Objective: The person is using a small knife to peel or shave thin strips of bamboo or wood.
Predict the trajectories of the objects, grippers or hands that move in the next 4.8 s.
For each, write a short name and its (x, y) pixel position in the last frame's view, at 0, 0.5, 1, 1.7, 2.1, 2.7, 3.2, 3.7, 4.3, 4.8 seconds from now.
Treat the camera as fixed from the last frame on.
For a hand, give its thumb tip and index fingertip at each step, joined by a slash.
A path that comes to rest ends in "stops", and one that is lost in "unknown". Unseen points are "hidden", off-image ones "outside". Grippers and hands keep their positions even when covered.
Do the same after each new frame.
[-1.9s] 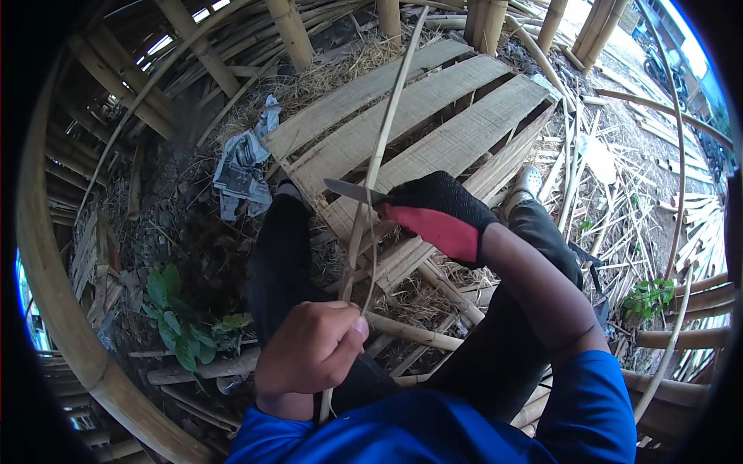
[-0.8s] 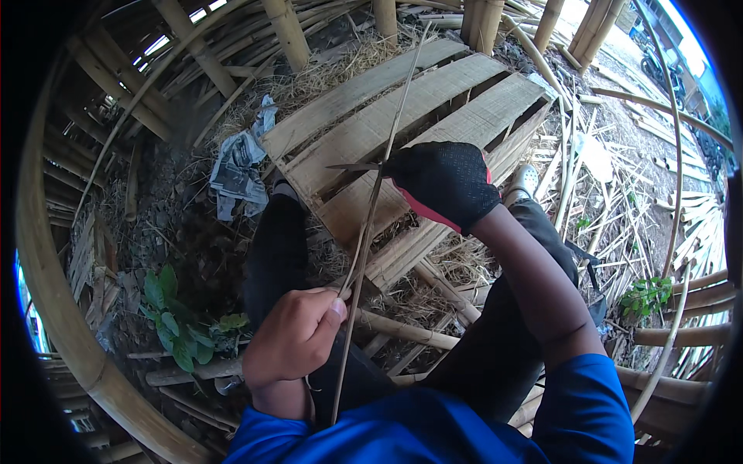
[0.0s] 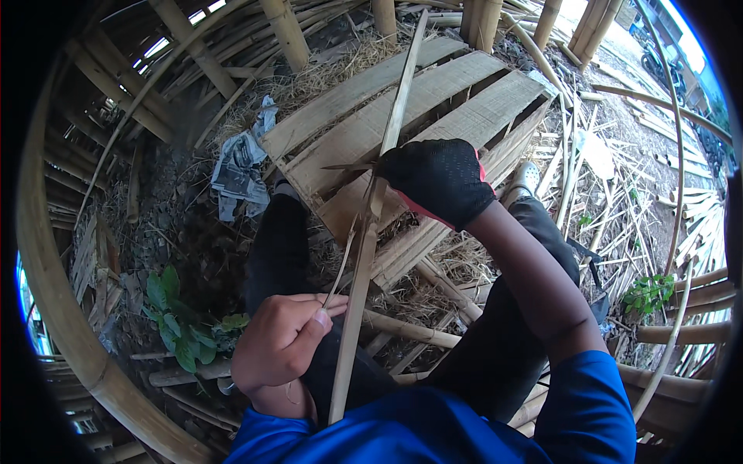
small knife: (367, 166) (373, 170) (374, 177) (373, 160) (423, 152) (403, 151) (392, 137) (398, 134) (435, 116) (467, 84)
long flat bamboo strip: (373, 213) (379, 218) (373, 213) (350, 216) (367, 205) (380, 214) (383, 216) (406, 211) (410, 197) (404, 190)
thin curled bamboo sliver: (334, 285) (330, 288) (327, 297) (334, 312) (272, 239) (299, 255) (327, 276) (351, 256) (321, 278) (333, 171)
left hand: (329, 315)/(329, 325) (318, 319)/(329, 328) (305, 330)/(314, 351) (315, 359)/(304, 372) (251, 278)/(259, 316) (287, 293)/(291, 320) (305, 252)/(328, 258) (362, 286)/(352, 244) (325, 300)/(317, 259) (328, 180)/(323, 180)
right hand: (392, 176)/(388, 165) (398, 173)/(396, 171) (407, 185)/(396, 178) (397, 163)/(391, 156) (431, 169)/(441, 166) (413, 177)/(413, 139) (392, 161)/(403, 157) (395, 166)/(396, 169) (423, 154)/(410, 176) (456, 97)/(431, 115)

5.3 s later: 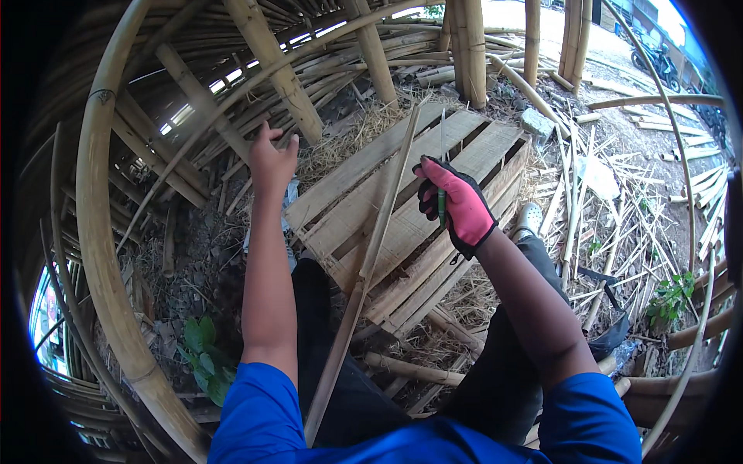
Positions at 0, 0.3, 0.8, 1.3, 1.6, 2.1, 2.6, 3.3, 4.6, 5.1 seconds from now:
small knife: (443, 153) (445, 159) (440, 156) (413, 189) (397, 209) (386, 291) (401, 237) (418, 230) (397, 255) (394, 257)
long flat bamboo strip: (374, 251) (374, 251) (382, 248) (406, 219) (395, 245) (373, 266) (383, 264) (379, 274) (384, 278) (383, 280)
left hand: (292, 126)/(278, 121) (340, 225)/(328, 224) (372, 271)/(358, 253) (371, 287)/(375, 273) (372, 293)/(385, 315) (377, 313)/(394, 328) (390, 324)/(398, 339) (394, 323)/(392, 334) (395, 313)/(395, 327) (395, 314)/(394, 329)
right hand: (432, 160)/(417, 177) (433, 160)/(420, 178) (426, 166)/(418, 182) (421, 174)/(415, 180) (400, 210)/(417, 214) (394, 292)/(406, 280) (417, 245)/(409, 239) (419, 214)/(441, 229) (406, 231)/(431, 249) (400, 237)/(425, 251)

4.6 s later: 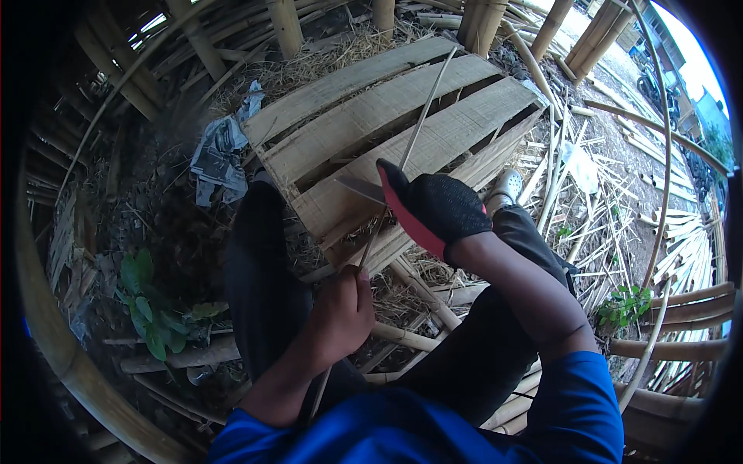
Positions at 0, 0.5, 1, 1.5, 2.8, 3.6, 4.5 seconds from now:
small knife: (375, 194) (371, 196) (379, 182) (428, 117) (396, 128) (382, 146) (374, 152)
long flat bamboo strip: (376, 230) (375, 232) (376, 229) (410, 218) (370, 213) (367, 222) (363, 220)
left hand: (365, 268)/(362, 283) (365, 268)/(360, 285) (365, 272)/(360, 287) (388, 295)/(388, 296) (345, 271)/(345, 288) (343, 271)/(345, 290) (339, 273)/(344, 295)
right hand: (395, 166)/(415, 193) (387, 172)/(408, 194) (392, 165)/(411, 187) (440, 109)/(424, 130) (406, 111)/(426, 150) (403, 117)/(421, 152) (403, 129)/(413, 144)

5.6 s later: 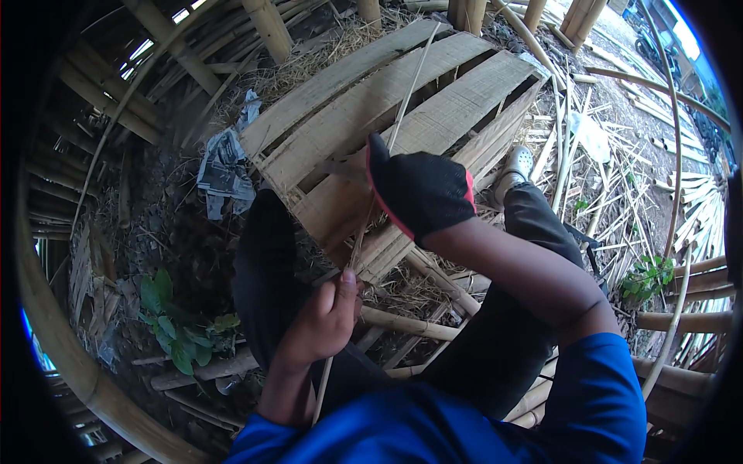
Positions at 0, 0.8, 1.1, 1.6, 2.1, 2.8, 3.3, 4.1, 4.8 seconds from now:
small knife: (358, 174) (357, 185) (347, 211) (330, 208) (397, 94) (392, 134) (380, 156) (383, 158) (503, 130)
long flat bamboo strip: (365, 220) (366, 216) (363, 238) (360, 241) (393, 191) (394, 203) (391, 210) (391, 203) (355, 184)
left hand: (349, 269)/(358, 293) (351, 265)/(358, 294) (352, 267)/(358, 293) (351, 265)/(360, 292) (365, 273)/(376, 281) (365, 282)/(367, 299) (365, 281)/(371, 298) (367, 284)/(367, 298) (338, 264)/(351, 282)
right hand: (371, 161)/(388, 157) (376, 164)/(389, 166) (371, 196)/(368, 173) (359, 219)/(355, 186) (410, 96)/(413, 116) (401, 121)/(431, 156) (393, 147)/(426, 177) (392, 141)/(398, 181) (497, 75)/(491, 105)

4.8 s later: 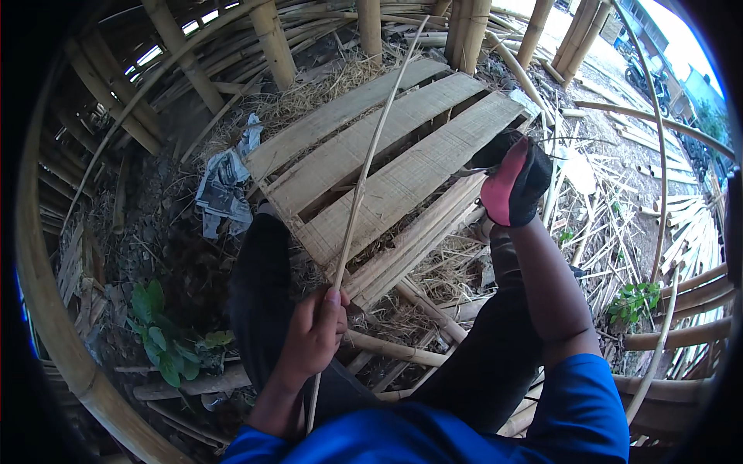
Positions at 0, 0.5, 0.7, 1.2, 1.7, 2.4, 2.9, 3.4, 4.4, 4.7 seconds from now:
small knife: (488, 171) (436, 132) (389, 215) (411, 136) (415, 134) (398, 151) (396, 162) (380, 179) (408, 151) (411, 153)
long flat bamboo strip: (353, 216) (327, 209) (316, 207) (347, 217) (384, 236) stops
left hand: (334, 288)/(345, 306) (312, 274)/(329, 292) (304, 272)/(322, 289) (325, 285)/(338, 304) (357, 305)/(355, 331) (357, 304)/(355, 330) (355, 307)/(353, 325) (357, 306)/(354, 321) (353, 306)/(351, 325) (355, 307)/(352, 327)
right hand: (484, 121)/(477, 147) (444, 131)/(453, 145) (411, 197)/(408, 190) (421, 118)/(430, 147) (420, 120)/(439, 153) (417, 128)/(434, 161) (412, 135)/(430, 167) (402, 147)/(419, 179) (412, 141)/(428, 174) (416, 144)/(430, 175)

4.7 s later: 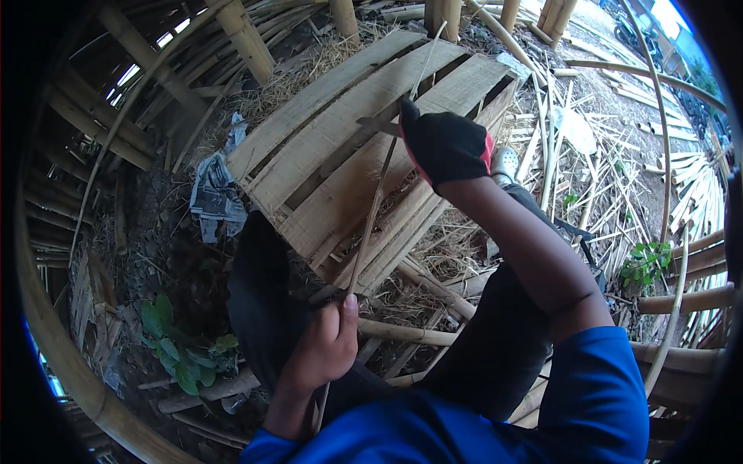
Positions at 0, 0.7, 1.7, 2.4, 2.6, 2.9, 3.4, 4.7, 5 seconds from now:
small knife: (391, 129) (356, 186) (349, 175) (357, 187) (357, 191) (353, 191) (350, 188) (383, 145) (361, 188)
long flat bamboo strip: (371, 220) (369, 221) (365, 215) (366, 218) (366, 220) (365, 220) (367, 211) (363, 204) (355, 209)
left hand: (350, 297)/(352, 317) (351, 298)/(351, 315) (346, 296)/(351, 311) (351, 295)/(351, 308) (354, 296)/(353, 310) (357, 297)/(355, 315) (348, 294)/(352, 308) (343, 291)/(352, 316) (336, 287)/(348, 305)
right hand: (394, 119)/(415, 149) (378, 152)/(402, 176) (361, 163)/(362, 197) (364, 168)/(404, 201) (365, 184)/(392, 200) (367, 202)/(374, 187) (365, 169)/(367, 204) (386, 125)/(390, 106) (366, 164)/(398, 181)

